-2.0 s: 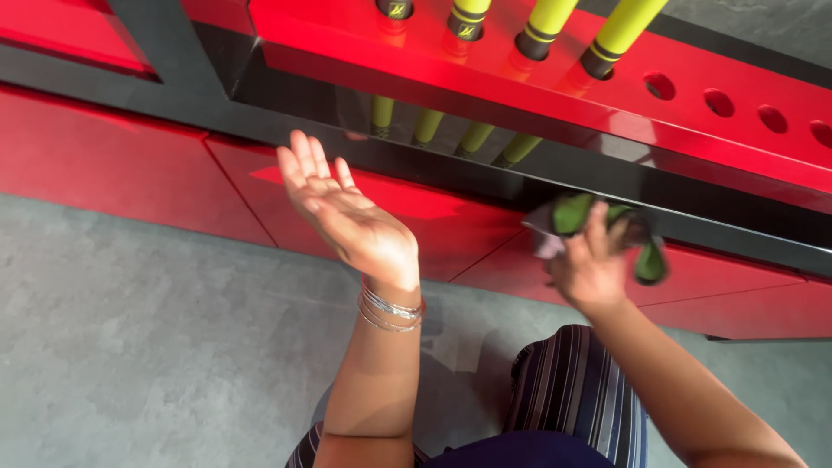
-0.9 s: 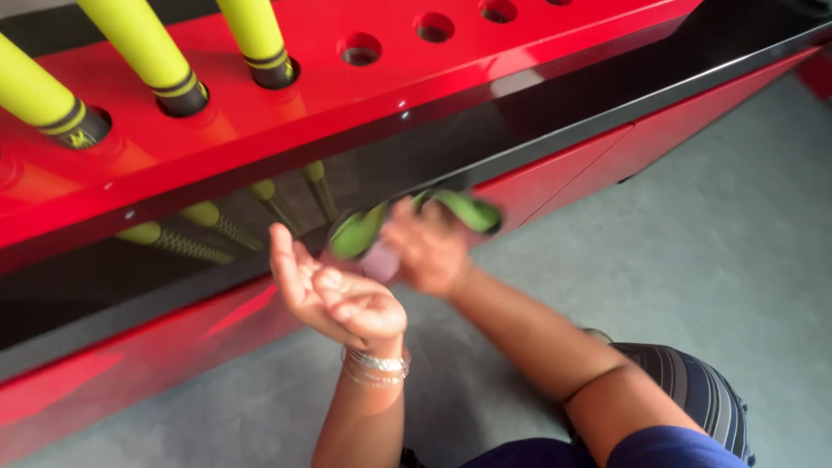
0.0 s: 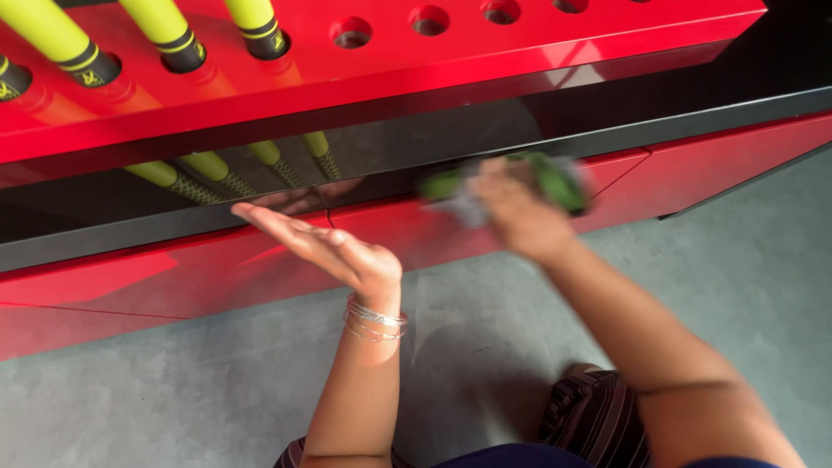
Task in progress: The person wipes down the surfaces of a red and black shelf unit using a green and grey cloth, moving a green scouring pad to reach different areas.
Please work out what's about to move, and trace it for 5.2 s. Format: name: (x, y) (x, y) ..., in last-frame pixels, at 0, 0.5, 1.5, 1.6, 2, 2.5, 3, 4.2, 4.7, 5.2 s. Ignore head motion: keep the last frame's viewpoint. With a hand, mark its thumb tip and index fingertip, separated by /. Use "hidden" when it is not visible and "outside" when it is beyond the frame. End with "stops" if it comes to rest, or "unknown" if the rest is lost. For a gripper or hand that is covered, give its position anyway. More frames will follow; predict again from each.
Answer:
green and grey cloth: (510, 187) (396, 207) (500, 189) (567, 180) (371, 202) (596, 169) (395, 204) (645, 121) (440, 147) (617, 95)
left hand: (331, 232)/(252, 213) (328, 241)/(254, 222) (312, 255)/(237, 228) (319, 257)/(244, 225) (305, 266)/(231, 226) (316, 251)/(247, 216) (307, 259)/(237, 223) (328, 251)/(254, 219) (322, 257)/(246, 223) (401, 258)/(326, 199)
right hand: (498, 211)/(476, 182) (391, 232)/(360, 212) (493, 218)/(459, 195) (545, 207)/(526, 178) (377, 229)/(340, 209) (558, 198)/(551, 159) (394, 221)/(363, 204) (595, 150)/(623, 113) (414, 210)/(417, 167) (572, 138)/(593, 116)

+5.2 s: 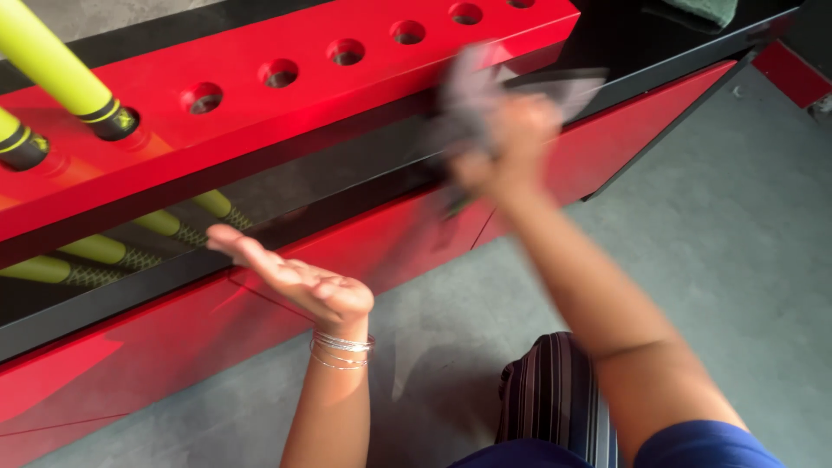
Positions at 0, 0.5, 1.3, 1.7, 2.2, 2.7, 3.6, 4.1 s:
green and grey cloth: (491, 104) (534, 91) (563, 84) (406, 152) (610, 71) (407, 151) (537, 79) (465, 126)
left hand: (315, 283)/(228, 243) (324, 241)/(285, 169) (341, 237)/(300, 168) (335, 234)/(298, 163) (333, 228)/(296, 164) (330, 225)/(291, 164) (325, 214)/(292, 161) (476, 171)/(449, 110)
right hand: (465, 147)/(477, 124) (522, 96)/(541, 85) (547, 85)/(563, 66) (400, 199)/(413, 140) (593, 78)/(605, 70) (398, 180)/(410, 119) (527, 91)/(545, 72) (407, 184)/(417, 142)

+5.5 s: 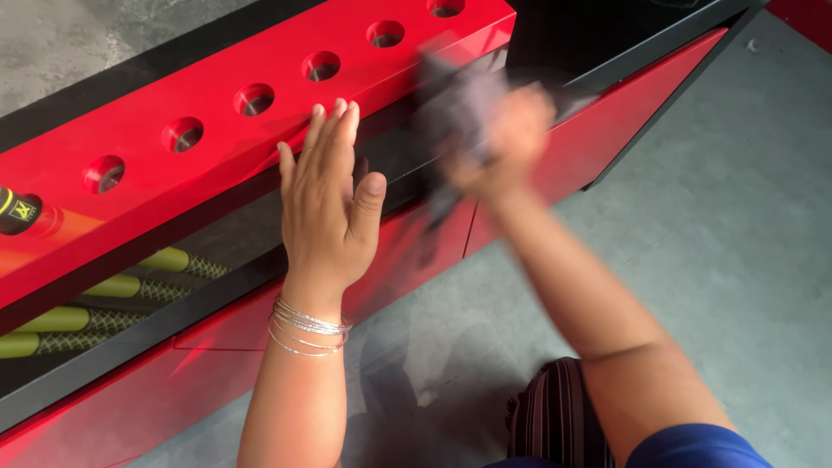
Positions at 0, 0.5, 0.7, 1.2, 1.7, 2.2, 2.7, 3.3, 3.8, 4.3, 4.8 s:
green and grey cloth: (468, 114) (539, 61) (590, 40) (393, 162) (496, 122) (547, 86) (358, 166) (531, 83) (492, 98) (392, 142) (567, 62)
left hand: (381, 175)/(349, 104) (394, 175)/(360, 106) (386, 170)/(353, 106) (373, 183)/(340, 103) (385, 175)/(350, 99) (384, 184)/(359, 107) (359, 187)/(338, 105) (370, 181)/(353, 105) (387, 188)/(355, 111) (394, 181)/(355, 106) (384, 184)/(357, 118)
right hand: (450, 132)/(466, 104) (518, 84)/(545, 46) (568, 40)/(596, 8) (402, 173)/(402, 145) (451, 161)/(452, 142) (512, 103)/(548, 52) (348, 212)/(352, 180) (498, 99)/(530, 60) (469, 135)/(496, 80) (376, 197)/(393, 150) (533, 85)/(566, 38)

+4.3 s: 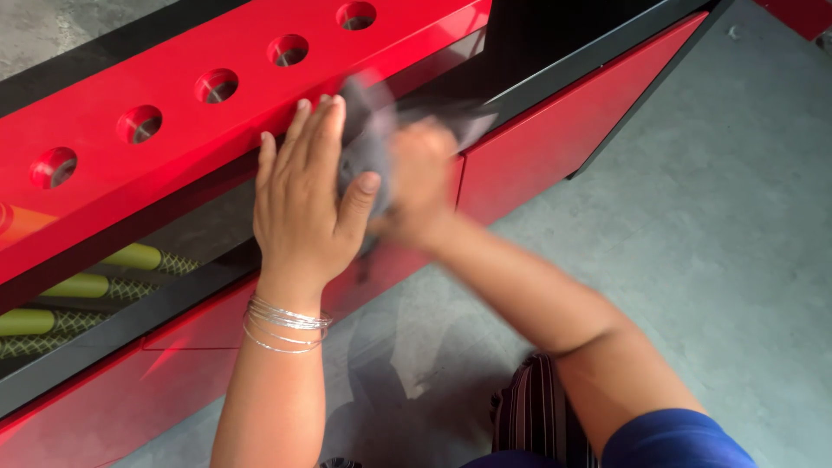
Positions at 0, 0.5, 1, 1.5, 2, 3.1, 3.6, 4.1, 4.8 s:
green and grey cloth: (374, 137) (547, 54) (352, 160) (543, 59) (391, 135) (550, 59) (382, 145) (541, 58) (589, 53)
left hand: (374, 174)/(334, 100) (364, 178)/(337, 112) (349, 180)/(325, 112) (354, 177)/(327, 110) (347, 188)/(319, 112) (374, 177)/(337, 108) (377, 177)/(339, 114) (431, 151)/(406, 95) (425, 145)/(407, 89)
right hand: (360, 193)/(375, 144) (515, 78)/(546, 29) (334, 203)/(340, 174) (500, 82)/(545, 31) (384, 168)/(389, 135) (507, 90)/(543, 42) (372, 193)/(387, 137) (506, 68)/(544, 31) (552, 56)/(604, 12)

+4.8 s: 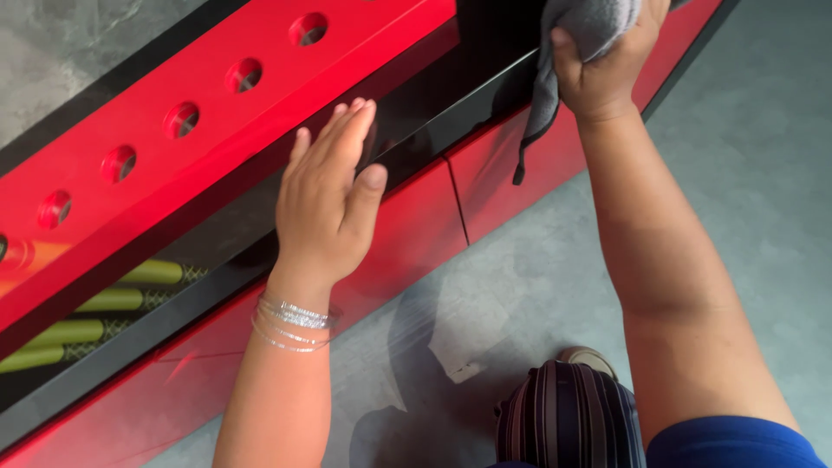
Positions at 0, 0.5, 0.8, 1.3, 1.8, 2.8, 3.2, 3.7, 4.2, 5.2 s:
green and grey cloth: (585, 26) (413, 122) (590, 25) (338, 167) (389, 214) (366, 221) (495, 114) (487, 122) (646, 2) outside
left hand: (379, 166)/(367, 101) (384, 174)/(364, 101) (378, 170)/(364, 96) (307, 205)/(297, 135) (279, 236)/(257, 177) (295, 219)/(248, 169) (381, 168)/(356, 118) (478, 115)/(459, 48) (523, 42)/outside (488, 29)/outside
right hand: (542, 35)/outside (401, 157)/(408, 118) (551, 35)/outside (333, 193)/(334, 168) (369, 248)/(354, 210) (361, 231)/(359, 217) (458, 129)/(474, 102) (413, 208)/(413, 159) (606, 27)/outside (525, 17)/outside

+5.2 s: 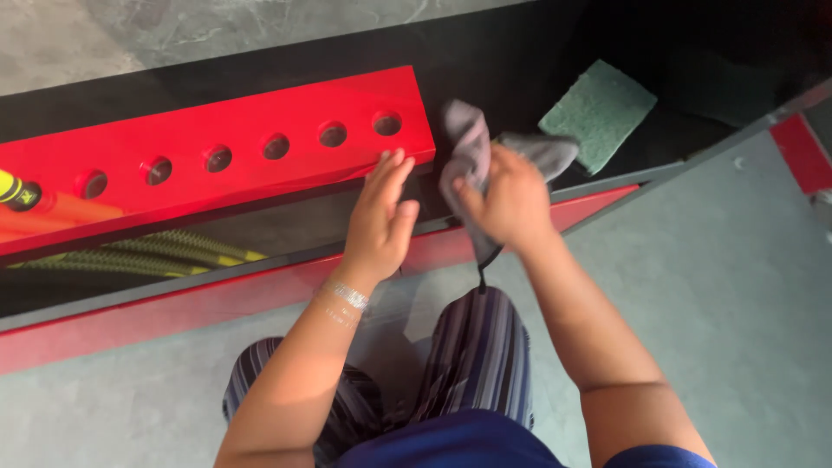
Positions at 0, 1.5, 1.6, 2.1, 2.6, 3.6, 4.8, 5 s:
green and grey cloth: (478, 166) (427, 28) (329, 37) (349, 75) (237, 76) (449, 141) (456, 82) (450, 162)
left hand: (415, 200)/(407, 157) (395, 218)/(367, 145) (373, 218)/(334, 147) (384, 230)/(344, 160) (380, 219)/(331, 152) (395, 252)/(368, 173) stops
right hand: (454, 183)/(472, 154) outside (310, 20)/(331, 14) (349, 105)/(350, 77) (248, 113)/(241, 97) (437, 184)/(443, 169) (428, 111)/(445, 80) (435, 202)/(443, 162)

